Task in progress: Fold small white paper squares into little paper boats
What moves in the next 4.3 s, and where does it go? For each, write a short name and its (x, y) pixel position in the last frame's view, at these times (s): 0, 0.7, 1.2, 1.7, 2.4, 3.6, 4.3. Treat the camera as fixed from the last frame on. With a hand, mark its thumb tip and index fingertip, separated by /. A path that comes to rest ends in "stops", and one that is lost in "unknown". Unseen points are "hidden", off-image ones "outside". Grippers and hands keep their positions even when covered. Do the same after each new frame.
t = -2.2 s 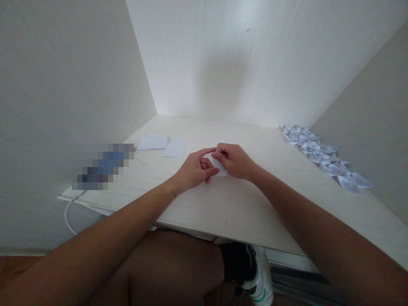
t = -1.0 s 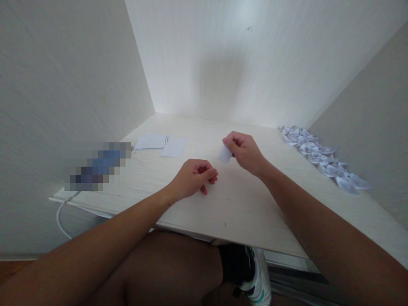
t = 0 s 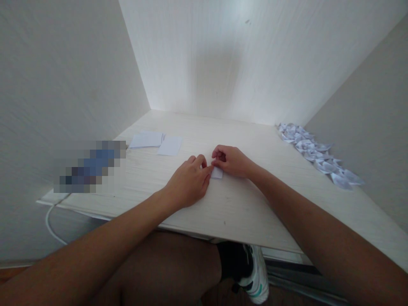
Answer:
small folded white paper: (217, 172) (218, 173) (217, 171) (219, 173) (222, 171) (213, 168) (212, 161)
left hand: (209, 174)/(213, 170) (214, 180)/(213, 173) (222, 199)/(214, 188) (223, 186)/(219, 182) (230, 189)/(222, 177) (216, 180)/(215, 156) (214, 157)/(213, 154)
right hand: (214, 162)/(213, 159) (215, 159)/(214, 158) (211, 160)/(213, 158) (211, 161)/(214, 155) (219, 175)/(222, 168) (218, 175)/(214, 160) (213, 153)/(214, 152)

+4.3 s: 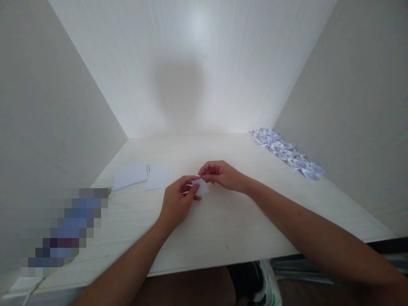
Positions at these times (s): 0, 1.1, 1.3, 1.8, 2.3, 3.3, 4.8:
small folded white paper: (201, 186) (202, 203) stops
left hand: (202, 183)/(201, 179) (203, 193)/(199, 192) (201, 193)/(195, 189) (198, 195)/(193, 191) (194, 203)/(204, 199) (190, 204)/(202, 204) (191, 205)/(204, 202)
right hand: (201, 178)/(201, 176) (207, 205)/(207, 203) (206, 206)/(206, 203) (206, 207)/(203, 204) (207, 202)/(206, 204) (207, 200)/(204, 203) (208, 200)/(204, 201)

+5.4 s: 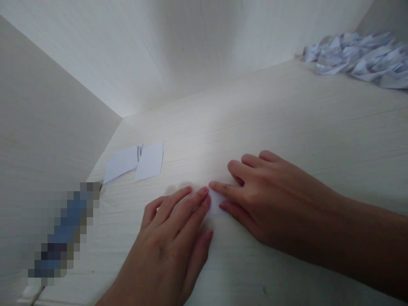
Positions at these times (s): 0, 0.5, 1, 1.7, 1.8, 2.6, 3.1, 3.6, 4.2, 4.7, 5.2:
small folded white paper: (215, 202) (209, 203) (219, 192) (225, 198) (226, 198) (221, 199) (224, 205) (226, 206) (227, 206) (224, 203) (228, 210)
left hand: (203, 227)/(214, 202) (197, 243)/(203, 205) (234, 254)/(223, 208) (239, 251)/(230, 212) (239, 248)/(230, 212) (239, 249)/(231, 205) (228, 246)/(226, 207) (228, 246)/(225, 200) (232, 246)/(226, 199) (230, 242)/(231, 209) (240, 259)/(228, 207)
right hand: (224, 196)/(221, 193) (223, 199)/(219, 194) (223, 196)/(209, 183) (218, 183)/(212, 173) (218, 183)/(211, 174) (229, 197)/(218, 203) (235, 199)/(222, 210) (237, 199)/(225, 211) (237, 199)/(222, 210) (235, 207)/(236, 215) (239, 219)/(240, 223)

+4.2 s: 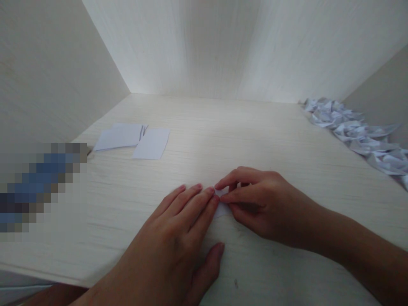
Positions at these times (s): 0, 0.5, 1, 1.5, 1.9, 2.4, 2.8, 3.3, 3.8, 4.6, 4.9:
small folded white paper: (221, 203) (219, 201) (219, 208) (220, 207) (219, 209) (224, 215) (225, 214) (218, 209) (229, 199) (196, 156) (207, 164)
left hand: (216, 239)/(222, 198) (217, 235)/(222, 208) (220, 252)/(220, 205) (221, 250)/(216, 205) (217, 249)/(221, 204) (226, 258)/(218, 209) (222, 247)/(216, 211) (219, 196)/(218, 191) (248, 164)/(236, 157) (209, 170)/(200, 164) (214, 176)/(206, 166)
right hand: (231, 200)/(216, 206) (228, 206)/(227, 213) (227, 218)/(228, 221) (225, 214)/(221, 214) (225, 222)/(218, 208) (239, 231)/(220, 197) (253, 258)/(236, 212) (236, 264)/(236, 219) (277, 249)/(267, 229) (206, 153)/(198, 144) (207, 173)/(197, 153)

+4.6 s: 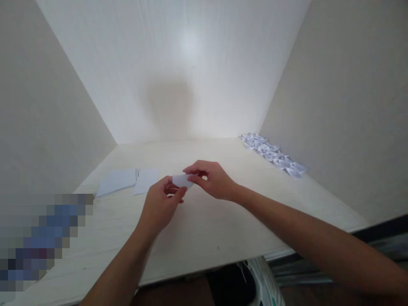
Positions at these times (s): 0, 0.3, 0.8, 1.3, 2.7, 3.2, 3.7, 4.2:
small folded white paper: (182, 180) (189, 184) (188, 184) (187, 186) (188, 190) (188, 189) (187, 190) (185, 186)
left hand: (190, 186)/(185, 185) (194, 189)/(188, 185) (189, 192)/(183, 179) (193, 189)/(183, 185) (189, 189)/(174, 187) (189, 187)/(173, 182) (188, 188)/(174, 182) (182, 185)/(169, 177)
right hand: (188, 177)/(182, 174) (190, 188)/(182, 179) (189, 188)/(184, 175) (189, 190)/(187, 181) (186, 189)/(193, 180) (188, 189)/(191, 182) (193, 187)/(195, 177) (194, 183)/(198, 180)

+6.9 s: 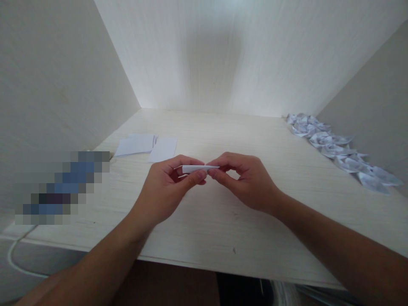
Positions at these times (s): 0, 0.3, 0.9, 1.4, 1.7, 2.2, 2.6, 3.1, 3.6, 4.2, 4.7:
small folded white paper: (200, 169) (201, 170) (201, 171) (200, 173) (201, 174) (210, 166) (207, 173) (207, 171) (199, 167) (209, 165) (212, 162)
left hand: (209, 171)/(207, 167) (211, 171)/(210, 168) (208, 170)/(208, 170) (212, 171)/(208, 169) (211, 172)/(207, 172) (197, 160)/(194, 156) (205, 168)/(200, 164) (199, 167)/(199, 164) (210, 169)/(204, 164) (212, 166)/(204, 166) (214, 167)/(208, 167)
right hand: (208, 171)/(204, 172) (205, 172)/(206, 174) (205, 171)/(209, 176) (207, 171)/(206, 177) (208, 172)/(208, 180) (216, 161)/(224, 170) (210, 173)/(215, 174) (206, 178)/(204, 166) (206, 177)/(201, 174) (206, 167)/(209, 170) (209, 166)/(211, 172)

